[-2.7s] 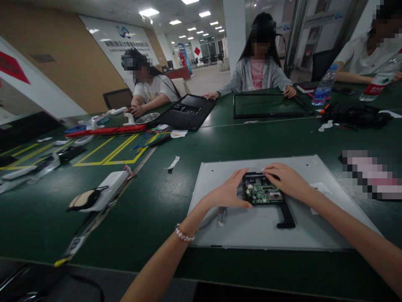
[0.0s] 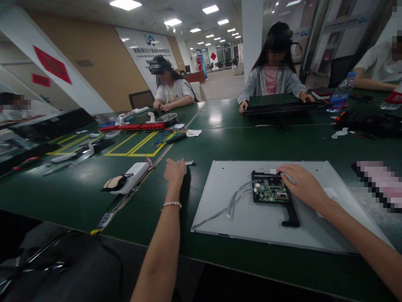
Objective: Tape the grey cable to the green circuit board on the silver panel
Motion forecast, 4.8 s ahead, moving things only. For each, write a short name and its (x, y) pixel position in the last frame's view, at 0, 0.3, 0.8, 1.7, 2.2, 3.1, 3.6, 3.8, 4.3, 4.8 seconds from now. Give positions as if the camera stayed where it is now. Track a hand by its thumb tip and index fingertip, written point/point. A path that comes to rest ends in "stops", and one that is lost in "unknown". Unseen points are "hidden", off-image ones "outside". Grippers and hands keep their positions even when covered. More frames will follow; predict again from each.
silver metal panel: (279, 200) (279, 200) (279, 200) (279, 200) (279, 200) (279, 200) (279, 200) (279, 200) (279, 200) (265, 197)
long white tape strip: (188, 163) (186, 162) (187, 158) (233, 197) (233, 196) (227, 190) (231, 196) stops
left hand: (182, 160)/(171, 161) (181, 161)/(171, 159) (188, 161)/(190, 156) (230, 187)/(230, 186) (226, 191)/(230, 183) (231, 210)/(238, 195) (235, 205)/(235, 192) (235, 206)/(234, 192) (230, 204)/(230, 188) (269, 233)/(277, 217)
right hand: (283, 176)/(276, 172) (282, 176)/(275, 172) (280, 177)/(275, 172) (254, 216)/(240, 201) (248, 225)/(237, 214) (252, 259)/(237, 216) (248, 264)/(238, 220) (260, 255)/(247, 221) (352, 213)/(350, 197) (349, 212)/(346, 200)

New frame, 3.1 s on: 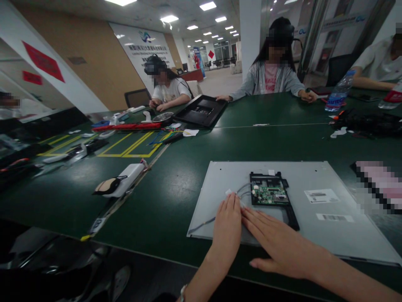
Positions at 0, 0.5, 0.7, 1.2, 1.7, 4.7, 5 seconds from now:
silver metal panel: (278, 202) (278, 202) (278, 202) (278, 202) (267, 198) (274, 191) (271, 191)
green circuit board in black bracket: (269, 193) (269, 193) (269, 193) (269, 193) (269, 193) (249, 183) (248, 183)
grey cable: (243, 190) (243, 190) (243, 190) (243, 190) (243, 190) (221, 197) (221, 197)
long white tape strip: (231, 194) (236, 201) (236, 201) (236, 201) (236, 201) (243, 192) (242, 192)
short white tape piece: (271, 172) (271, 172) (271, 172) (271, 172) (271, 172) (255, 166) (254, 167)
left hand: (233, 213)/(240, 198) (237, 208)/(237, 194) (237, 209)/(236, 194) (233, 207)/(232, 190) (275, 239)/(283, 222) (301, 261)/(307, 243) (291, 232)/(292, 208)
right hand: (257, 266)/(241, 220) (252, 271)/(242, 224) (265, 262)/(251, 226) (360, 217)/(357, 199) (357, 215)/(353, 202) (321, 217)/(306, 200) (318, 218)/(303, 203)

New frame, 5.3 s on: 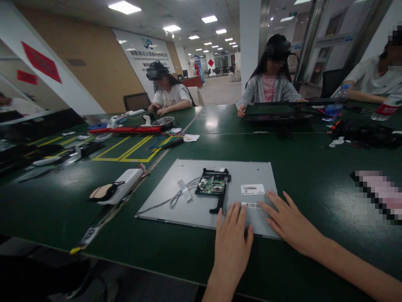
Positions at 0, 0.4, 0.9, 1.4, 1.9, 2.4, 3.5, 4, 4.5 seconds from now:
silver metal panel: (219, 192) (220, 191) (215, 193) (215, 193) (215, 193) (215, 193) (215, 193) (205, 191) (222, 198)
green circuit board in black bracket: (212, 185) (209, 183) (205, 177) (198, 172) (198, 171) (195, 170) (195, 170) (192, 172) (202, 175)
grey cable: (177, 196) (175, 194) (164, 189) (164, 189) (164, 189) (164, 189) (164, 189) (157, 183) (168, 188)
long white tape strip: (185, 190) (186, 189) (170, 181) (170, 181) (170, 181) (170, 181) (180, 147) (176, 152) (176, 152)
short white tape piece: (222, 169) (219, 168) (212, 164) (204, 159) (207, 157) (200, 153) (189, 153) stops
left hand: (247, 226)/(247, 207) (233, 214)/(235, 198) (215, 187)/(205, 173) (210, 178)/(199, 167) (202, 160)/(207, 155) (196, 155)/(200, 152) (174, 152)/(174, 150) unknown
right hand: (269, 220)/(259, 204) (261, 221)/(251, 203) (260, 223)/(252, 205) unknown

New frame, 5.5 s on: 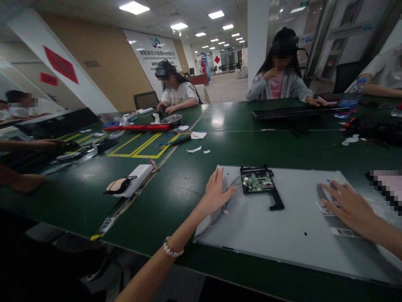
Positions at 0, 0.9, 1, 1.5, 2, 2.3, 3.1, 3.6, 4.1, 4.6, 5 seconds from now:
silver metal panel: (293, 214) (282, 203) stops
green circuit board in black bracket: (258, 182) (277, 196) (278, 196) (280, 197) (278, 199) (276, 198) (274, 198) (272, 197) (269, 196) (269, 196) (267, 193)
grey cable: (234, 183) (235, 215) (235, 215) (236, 220) (229, 202) stops
long white tape strip: (194, 150) (194, 150) (194, 150) (194, 150) (194, 150) (186, 148) (193, 165) (192, 164) stops
short white tape piece: (207, 152) (207, 152) (207, 152) (207, 152) (207, 152) (206, 157) (204, 167) (204, 165) (233, 168) (268, 188) (280, 169)
left hand: (235, 187)/(225, 168) (268, 212)/(264, 170) (270, 214)/(265, 172) (275, 215)/(266, 173) (231, 162)/(225, 149) (206, 150)/(203, 146) (208, 171)/(204, 166) (203, 167)/(204, 171) (241, 171)/(245, 172) (268, 190)/(273, 193) (260, 206)/(261, 172)
right hand: (326, 203)/(322, 186) (326, 202)/(322, 185) (326, 203)/(322, 185) (297, 205)/(291, 176) (285, 210)/(281, 178) (283, 210)/(279, 177) (281, 210)/(277, 179) (280, 209)/(278, 177) (284, 187)/(280, 173) (275, 193)/(272, 192) (285, 173)/(280, 173)

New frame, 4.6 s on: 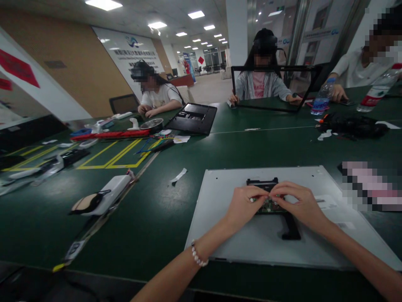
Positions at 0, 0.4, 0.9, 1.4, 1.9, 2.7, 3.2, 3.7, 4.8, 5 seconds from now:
green circuit board in black bracket: (268, 204) (266, 200) (266, 201) (265, 201) (257, 201) stops
long white tape strip: (179, 176) (179, 176) (179, 176) (179, 176) (179, 176) (182, 172) (233, 208) (226, 207) (220, 201) (219, 201)
short white tape piece: (268, 196) (277, 173) (264, 178) stops
left hand: (266, 196)/(271, 198) (259, 214)/(256, 177) (254, 217)/(253, 176) (253, 218)/(252, 177) (228, 184)/(225, 165) (175, 172)/(174, 172) (224, 197)/(225, 198) (220, 198)/(225, 196) (226, 215)/(230, 207) (226, 214)/(229, 204)
right hand: (274, 198)/(270, 198) (280, 176)/(275, 176) (272, 183)/(265, 183) (271, 183)/(265, 183) (270, 185)/(265, 183) (275, 182)/(271, 175) (255, 209)/(245, 196) (243, 241)/(231, 226) (235, 268)/(228, 227) (236, 268)/(228, 230)

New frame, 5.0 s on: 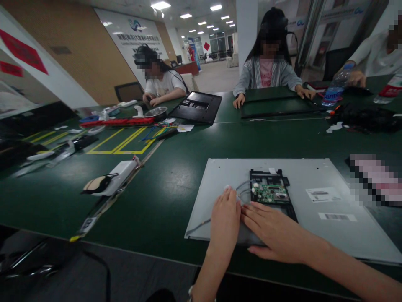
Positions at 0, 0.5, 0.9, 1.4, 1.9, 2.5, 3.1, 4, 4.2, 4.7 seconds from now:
silver metal panel: (278, 200) (278, 200) (272, 199) (263, 199) (251, 194) (234, 186) (225, 185) (216, 184) stops
green circuit board in black bracket: (270, 191) (270, 191) (266, 189) (259, 189) (244, 185) (230, 180) (221, 178) (212, 172) (209, 171) (198, 163)
grey cable: (243, 188) (243, 188) (225, 203) (217, 203) (205, 199) (192, 194) (184, 192) (174, 190) (174, 190) (168, 181)
long white tape strip: (229, 190) (237, 202) (232, 195) (224, 193) (212, 190) (199, 185) (190, 183) (183, 182) (183, 182) (174, 172)
short white tape piece: (272, 170) (272, 170) (269, 169) (263, 169) (252, 167) (238, 163) (229, 162) (220, 160) (220, 160) (207, 149)
left hand: (235, 202)/(238, 193) (241, 207)/(236, 193) (292, 226)/(290, 206) (381, 276)/(346, 226) (352, 249)/(326, 216) (315, 237)/(297, 207) (291, 229)/(275, 198) (230, 190)/(220, 172) (220, 179)/(210, 168) (209, 164)/(200, 158)
right hand: (248, 254)/(238, 218) (319, 219)/(314, 193) (362, 216)/(360, 197) (350, 216)/(346, 198) (328, 219)/(320, 198) (301, 218)/(287, 200) (288, 214)/(274, 197) (276, 213)/(264, 196) stops

